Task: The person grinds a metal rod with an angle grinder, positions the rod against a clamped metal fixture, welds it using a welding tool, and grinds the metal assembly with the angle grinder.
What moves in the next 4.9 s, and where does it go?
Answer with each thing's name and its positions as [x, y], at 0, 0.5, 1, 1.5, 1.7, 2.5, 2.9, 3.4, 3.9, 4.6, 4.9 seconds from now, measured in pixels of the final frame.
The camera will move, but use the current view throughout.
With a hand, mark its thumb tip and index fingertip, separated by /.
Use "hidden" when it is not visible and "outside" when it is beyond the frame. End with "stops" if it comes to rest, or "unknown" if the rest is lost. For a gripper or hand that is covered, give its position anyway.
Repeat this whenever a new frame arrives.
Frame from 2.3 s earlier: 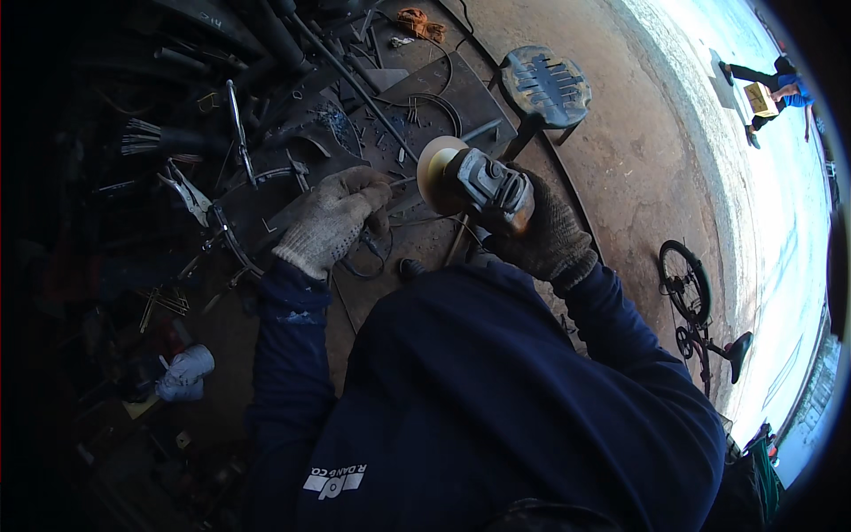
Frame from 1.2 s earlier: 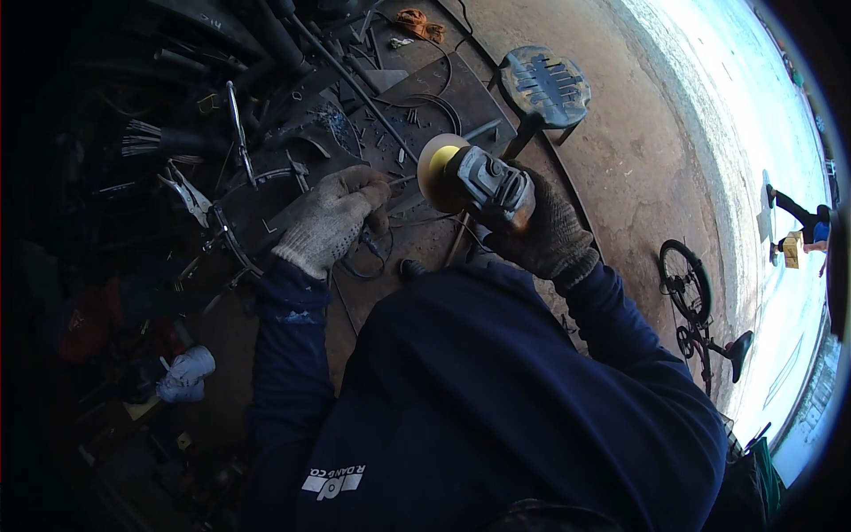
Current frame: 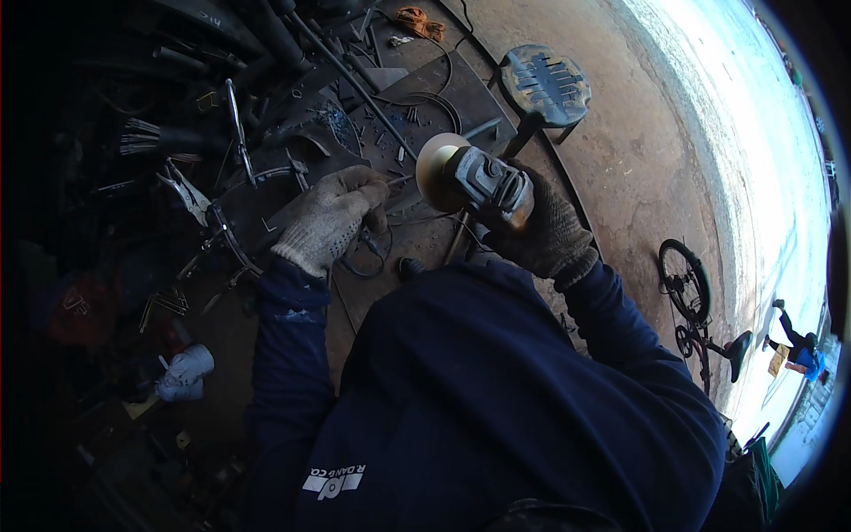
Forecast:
orange angle grinder: [495, 188] [495, 188] [495, 188] [494, 188] [493, 189] [491, 189] [495, 187] [494, 186] [490, 191] [499, 185] [525, 160]

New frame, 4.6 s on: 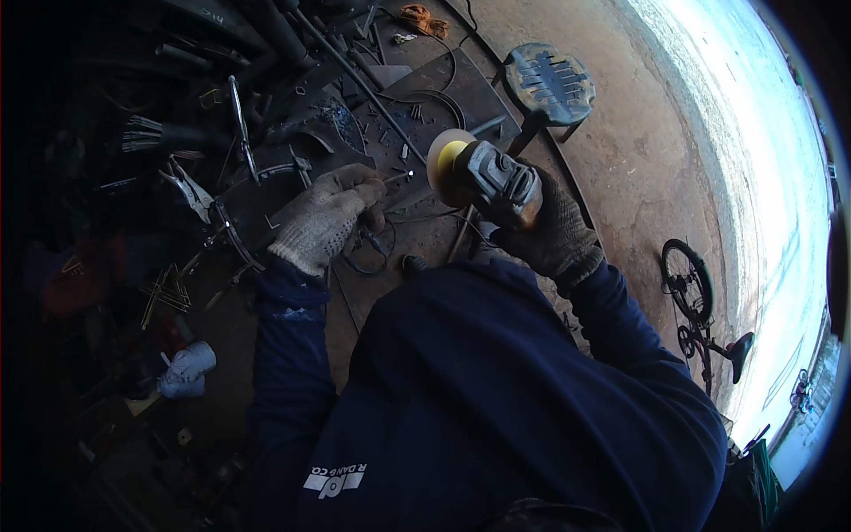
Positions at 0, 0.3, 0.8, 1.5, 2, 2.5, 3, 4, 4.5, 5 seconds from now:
orange angle grinder: [504, 184] [532, 158] [537, 132] [493, 148] [481, 163] [445, 226] [402, 257] [396, 153] [390, 154] [398, 203]
thin curved metal rod: [388, 180] [388, 178] hidden hidden hidden hidden hidden [374, 315] [362, 295] [359, 240]
left hand: [378, 188]/[382, 188] [373, 184]/[384, 183] [496, 212]/[495, 202] [475, 221]/[485, 229] [473, 247]/[471, 245] [433, 301]/[421, 288] [422, 288]/[409, 284] [390, 323]/[384, 320] [374, 319]/[376, 299] [324, 260]/[304, 234]
right hand: [493, 239]/[517, 165] [512, 209]/[532, 155] [546, 94]/[527, 80] [542, 124]/[503, 114] [534, 141]/[498, 124] [461, 211]/[445, 216] [387, 229]/[408, 218] [389, 166]/[404, 146] [403, 193]/[418, 166] [423, 262]/[416, 253]

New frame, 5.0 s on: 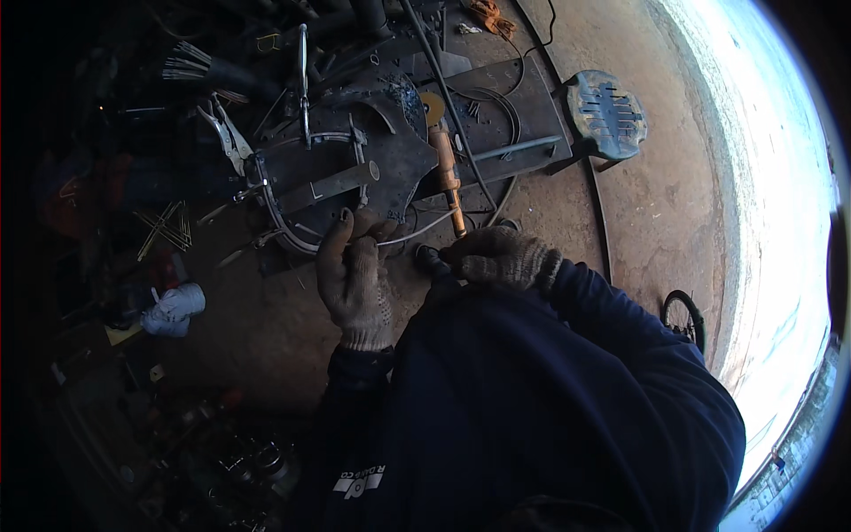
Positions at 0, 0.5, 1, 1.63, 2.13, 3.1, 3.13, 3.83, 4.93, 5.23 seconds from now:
thin curved metal rod: [414, 234] [474, 176] [381, 150] [357, 173] [343, 170] [335, 170] [336, 169] [343, 187] [336, 205] [331, 216]
left hand: [370, 245]/[357, 214] [439, 211]/[430, 190] [370, 205]/[362, 196] [244, 230]/[250, 205] [308, 194]/[323, 176] [322, 160]/[349, 163] [322, 157]/[348, 162] [332, 155]/[352, 170] [325, 201]/[340, 199] [325, 197]/[339, 195]
right hand: [463, 267]/[454, 255] [450, 199]/[439, 190] [363, 175]/[366, 175] [344, 202]/[350, 189] [335, 201]/[343, 185] [332, 200]/[344, 181] [332, 201]/[345, 180] [333, 239]/[342, 216] [331, 241]/[336, 222] [416, 273]/[423, 251]

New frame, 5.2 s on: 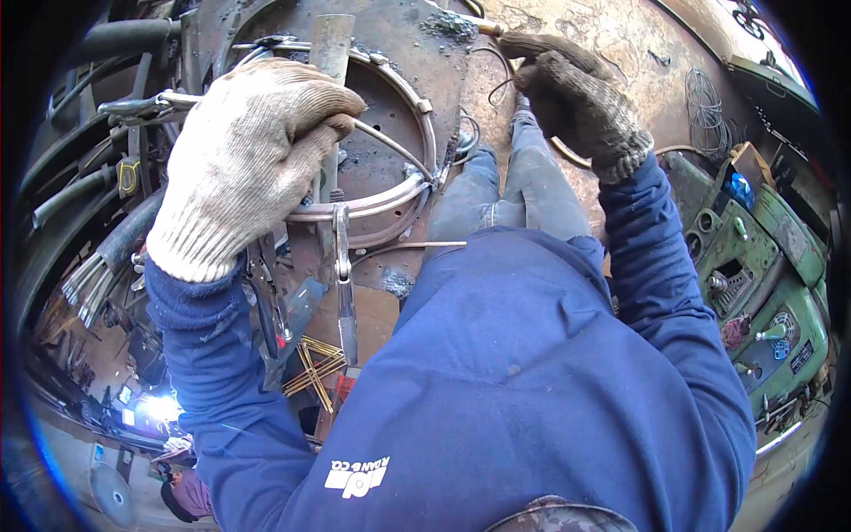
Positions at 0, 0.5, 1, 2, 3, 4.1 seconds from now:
left hand: [328, 124]/[340, 99] [313, 127]/[335, 97] [311, 122]/[335, 96] [317, 122]/[338, 98] [314, 111]/[332, 86] [314, 107]/[326, 87]
right hand: [539, 61]/[505, 45] [441, 168]/[426, 142] [435, 174]/[419, 148] [501, 85]/[472, 69] [514, 147]/[503, 132] [455, 165]/[441, 136]

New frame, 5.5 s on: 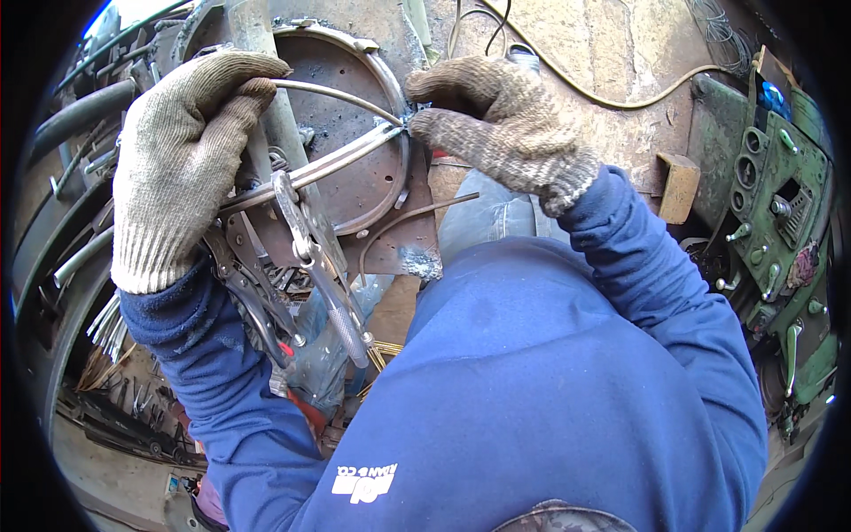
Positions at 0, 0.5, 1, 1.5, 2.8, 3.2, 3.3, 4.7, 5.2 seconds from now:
thin curved metal rod: [326, 90] [325, 92] [325, 110] [325, 107] [330, 99] [326, 109] [325, 110] [330, 83] [327, 75]
left hand: [257, 90]/[272, 67] [254, 95]/[272, 71] [247, 113]/[266, 81] [251, 107]/[269, 78] [256, 95]/[272, 68] [246, 106]/[267, 71] [243, 110]/[266, 73] [233, 97]/[272, 53] [247, 99]/[299, 62]
right hand: [421, 129]/[412, 99] [429, 106]/[413, 89] [478, 67]/[459, 56] [458, 85]/[442, 68] [487, 99]/[473, 81] [502, 89]/[487, 75] [503, 84]/[488, 69] [438, 123]/[427, 93] [438, 119]/[429, 87]

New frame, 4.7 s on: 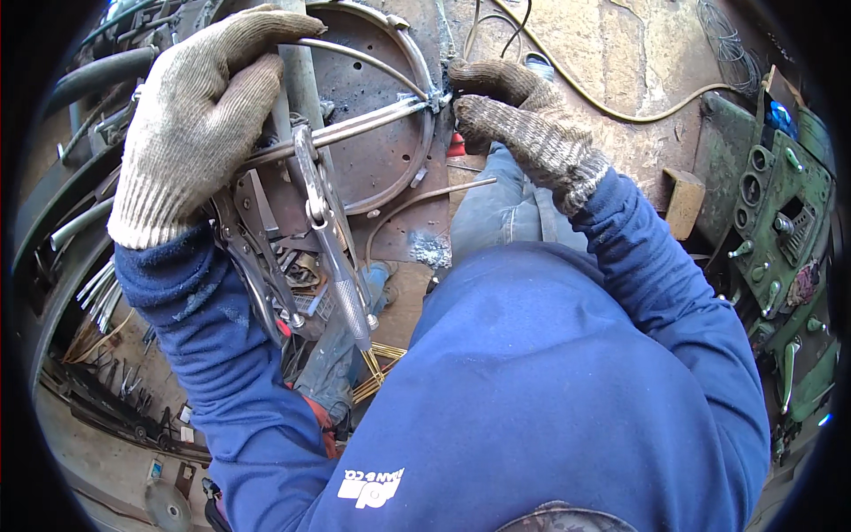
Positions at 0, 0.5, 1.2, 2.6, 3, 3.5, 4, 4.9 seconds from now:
thin curved metal rod: [356, 55] [357, 43] [350, 50] [355, 48] [352, 45] [337, 49] [352, 43] [354, 47]
left hand: [259, 57]/[302, 20] [274, 57]/[328, 30] [291, 46]/[317, 22] [292, 46]/[315, 21] [294, 46]/[317, 24] [297, 34]/[318, 16] [297, 37]/[318, 19] [291, 48]/[314, 23]
right hand: [458, 108]/[447, 80] [458, 105]/[450, 75] [457, 105]/[452, 76] [461, 96]/[453, 76] [468, 92]/[459, 78] [468, 89]/[461, 71] [442, 83]/[419, 65] [440, 103]/[411, 74]

